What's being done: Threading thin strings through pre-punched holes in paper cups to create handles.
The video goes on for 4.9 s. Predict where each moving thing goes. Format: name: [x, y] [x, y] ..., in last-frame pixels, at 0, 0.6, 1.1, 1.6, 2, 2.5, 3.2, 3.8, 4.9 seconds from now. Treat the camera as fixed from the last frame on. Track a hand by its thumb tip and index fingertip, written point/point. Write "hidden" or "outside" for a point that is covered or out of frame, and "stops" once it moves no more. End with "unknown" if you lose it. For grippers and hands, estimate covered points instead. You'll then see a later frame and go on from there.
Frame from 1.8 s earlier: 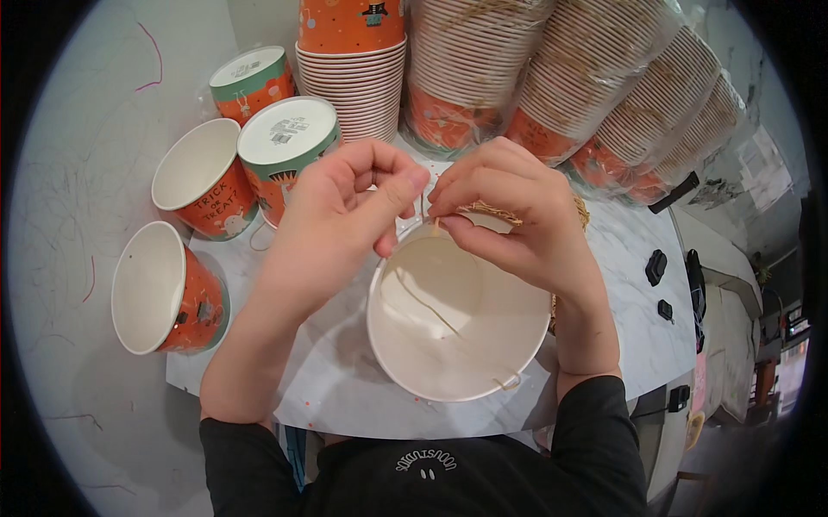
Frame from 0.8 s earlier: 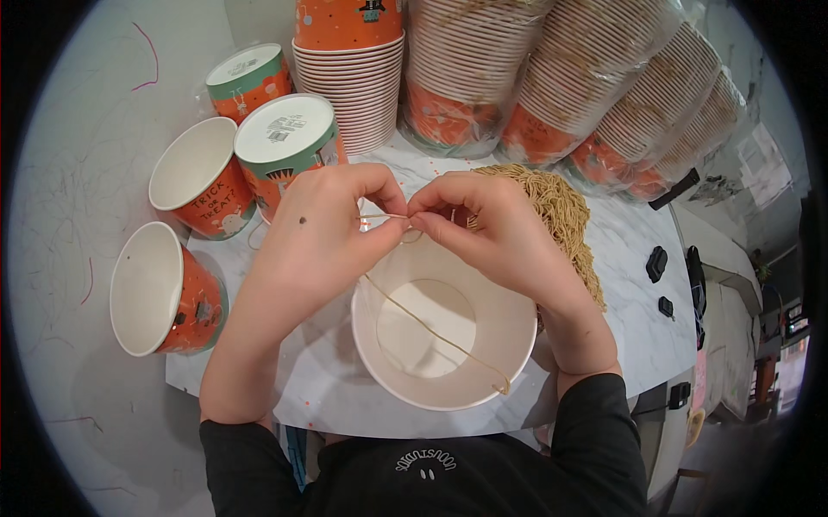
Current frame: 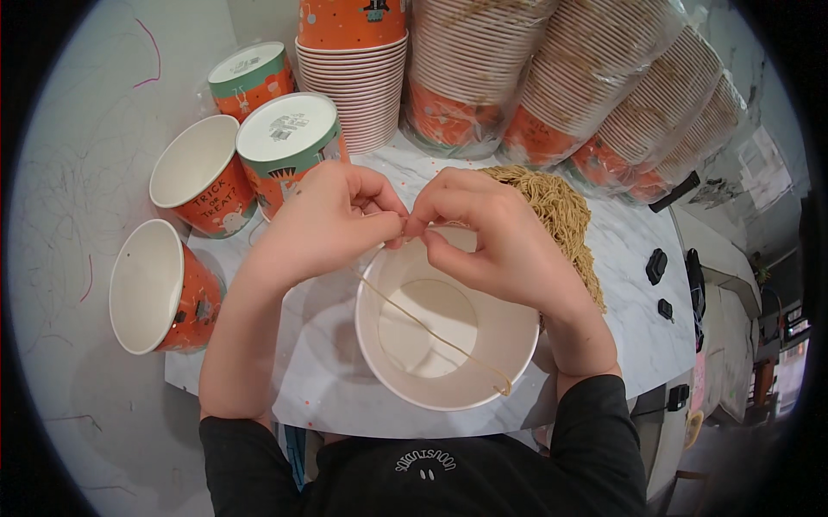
orange and green paper cup: [446, 321] [440, 321] [436, 316] [440, 315] [443, 308] [444, 299] [436, 298] stops
thin tan string: [408, 314] [400, 311] [401, 311] [406, 305] [412, 302] [414, 296] stops
left hand: [398, 226]/[397, 226] [401, 220]/[401, 226] [407, 216]/[402, 216] [409, 213]/[402, 211] [412, 200]/[405, 198] [419, 188]/[416, 184] [421, 188]/[416, 179] stops
right hand: [436, 238]/[423, 232] [420, 234]/[426, 222] [423, 234]/[428, 219] [428, 227]/[430, 213] [437, 213]/[438, 200] [439, 199]/[443, 189] [439, 182]/[440, 176] [435, 192]/[436, 182] [432, 187]/[434, 187]

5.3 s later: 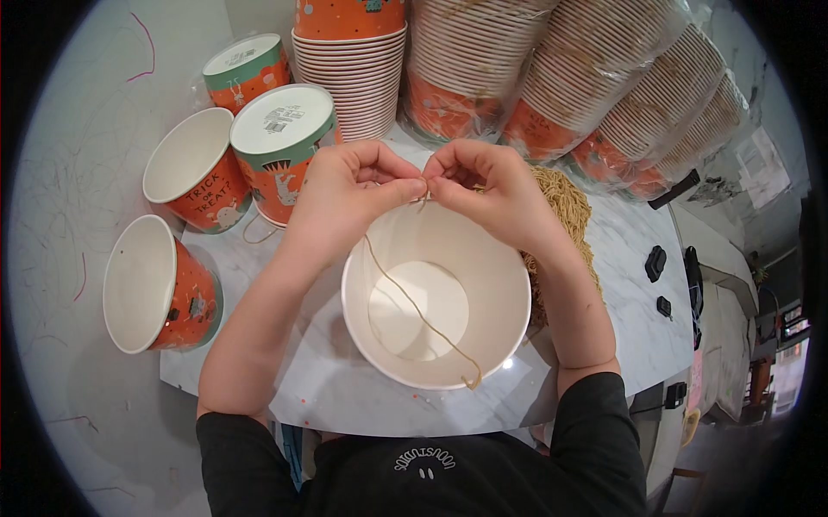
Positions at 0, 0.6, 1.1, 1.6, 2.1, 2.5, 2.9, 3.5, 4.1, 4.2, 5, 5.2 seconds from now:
orange and green paper cup: [436, 296] [435, 301] [435, 297] [432, 297] [444, 302] [447, 306] [420, 125] [261, 103] [285, 141] stops
thin tan string: [401, 290] [402, 295] [402, 289] [393, 287] [418, 287] [375, 154] [335, 134] [371, 192] stops
orange and green paper cup: [198, 171] [198, 171] [198, 171] [198, 171] [198, 171] [198, 171] [198, 171] [206, 169] [205, 151] [184, 104] [399, 199] [372, 285]
left hand: [416, 186]/[412, 177] [406, 195]/[407, 194] [415, 187]/[412, 190] [400, 182]/[398, 186] [416, 178]/[414, 146] [294, 161]/[304, 73] [150, 204]/[158, 79] [203, 168]/[193, 176] [172, 117]/[173, 118] [151, 96]/[153, 88] [353, 310]/[363, 302] [365, 381]/[382, 365]
right hand: [431, 185]/[433, 184] [431, 182]/[428, 188] [429, 188]/[429, 185] [437, 206]/[445, 202] [426, 206]/[433, 195] [430, 224]/[430, 199] [500, 152]/[478, 141] [347, 123]/[339, 60] [505, 186]/[502, 177] [504, 189]/[499, 178] [485, 191]/[481, 179] [499, 177]/[496, 168]

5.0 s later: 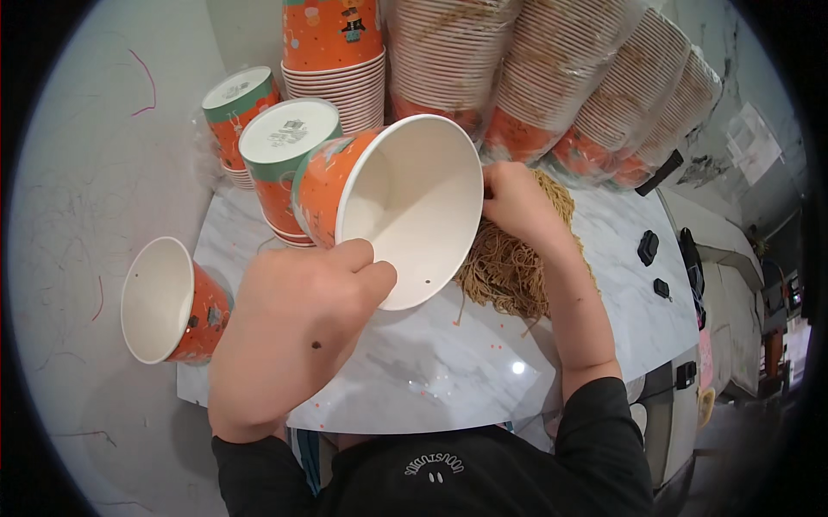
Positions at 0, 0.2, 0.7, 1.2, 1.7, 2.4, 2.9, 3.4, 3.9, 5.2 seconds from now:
orange and green paper cup: [388, 207] [371, 281] [381, 216] [379, 214] [379, 214] [379, 214] [381, 215] [398, 222] [402, 225] [353, 246]
thin tan string: hidden hidden hidden [439, 270] [436, 216] [435, 198] [610, 284] [449, 188] [445, 186] [443, 193]
left hand: [357, 307]/[364, 298] [372, 370]/[386, 353] [381, 277]/[364, 253] [424, 276]/[431, 264] [436, 218]/[426, 204] [428, 197]/[427, 212] [435, 270]/[442, 223] [428, 229]/[435, 184] [432, 226]/[435, 183] [436, 241]/[437, 176]
right hand: [470, 197]/[466, 186] [480, 181]/[477, 174] [482, 253]/[495, 195] [440, 274]/[461, 225] [454, 224]/[449, 212] [455, 213]/[444, 197] [603, 367]/[636, 363] [462, 194]/[462, 186] [454, 192]/[455, 184] [451, 199]/[446, 194]

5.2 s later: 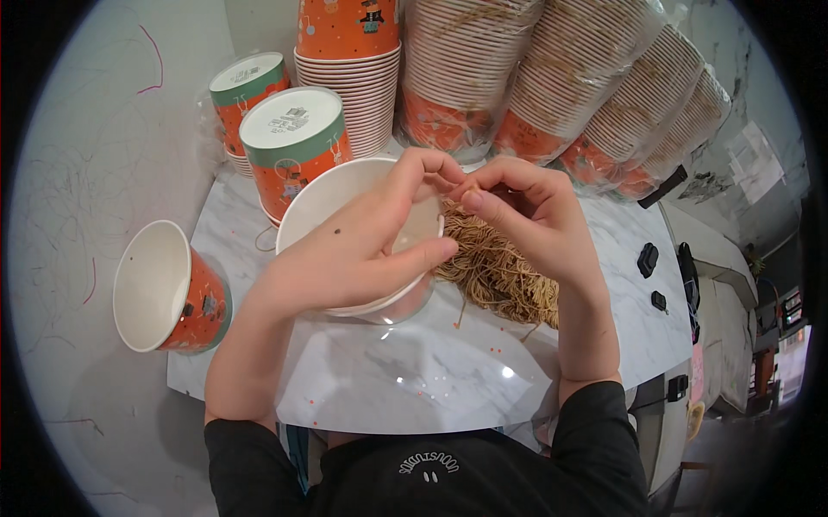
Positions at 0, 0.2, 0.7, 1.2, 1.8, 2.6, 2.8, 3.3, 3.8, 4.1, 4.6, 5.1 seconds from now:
orange and green paper cup: [362, 240] [365, 242] [412, 306] [453, 323] [419, 319] [449, 323] [453, 311] [455, 313] [454, 313] [455, 313] [450, 315] [450, 333]
thin tan string: [457, 193] [465, 189] [457, 193] [456, 214] [434, 200] [439, 215] [439, 211] [443, 213] [437, 215] [438, 216] [433, 220] [433, 228]
left hand: [448, 241]/[452, 175] [442, 253]/[452, 183] [433, 228]/[430, 208] [446, 206]/[458, 216] [421, 211]/[431, 219] [434, 192]/[448, 208] [427, 189]/[438, 200] [434, 211]/[437, 198] [440, 202]/[437, 184] [435, 204]/[438, 194] [427, 196]/[430, 207] [430, 191]/[434, 213]
right hand: [465, 199]/[459, 194] [477, 184]/[467, 184] [469, 184]/[462, 182] [465, 193]/[464, 190] [481, 266]/[465, 225] [470, 185]/[470, 177] [462, 194]/[461, 183] [458, 196]/[449, 186] [455, 198]/[457, 174] [455, 195]/[456, 174] [442, 203]/[448, 179] [452, 216]/[461, 195]

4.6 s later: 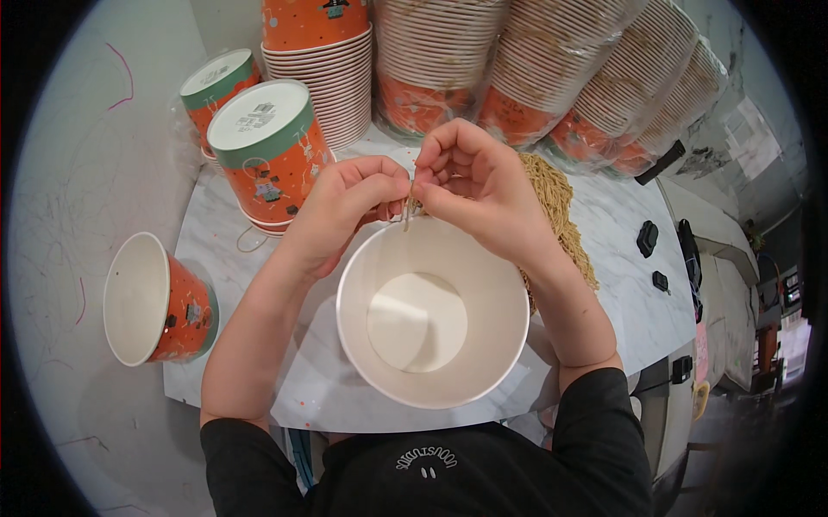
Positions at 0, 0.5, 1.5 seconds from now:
orange and green paper cup: [432, 311] [430, 333] [427, 311]
right hand: [417, 190]/[422, 163] [426, 205]/[432, 181] [428, 196]/[420, 180]

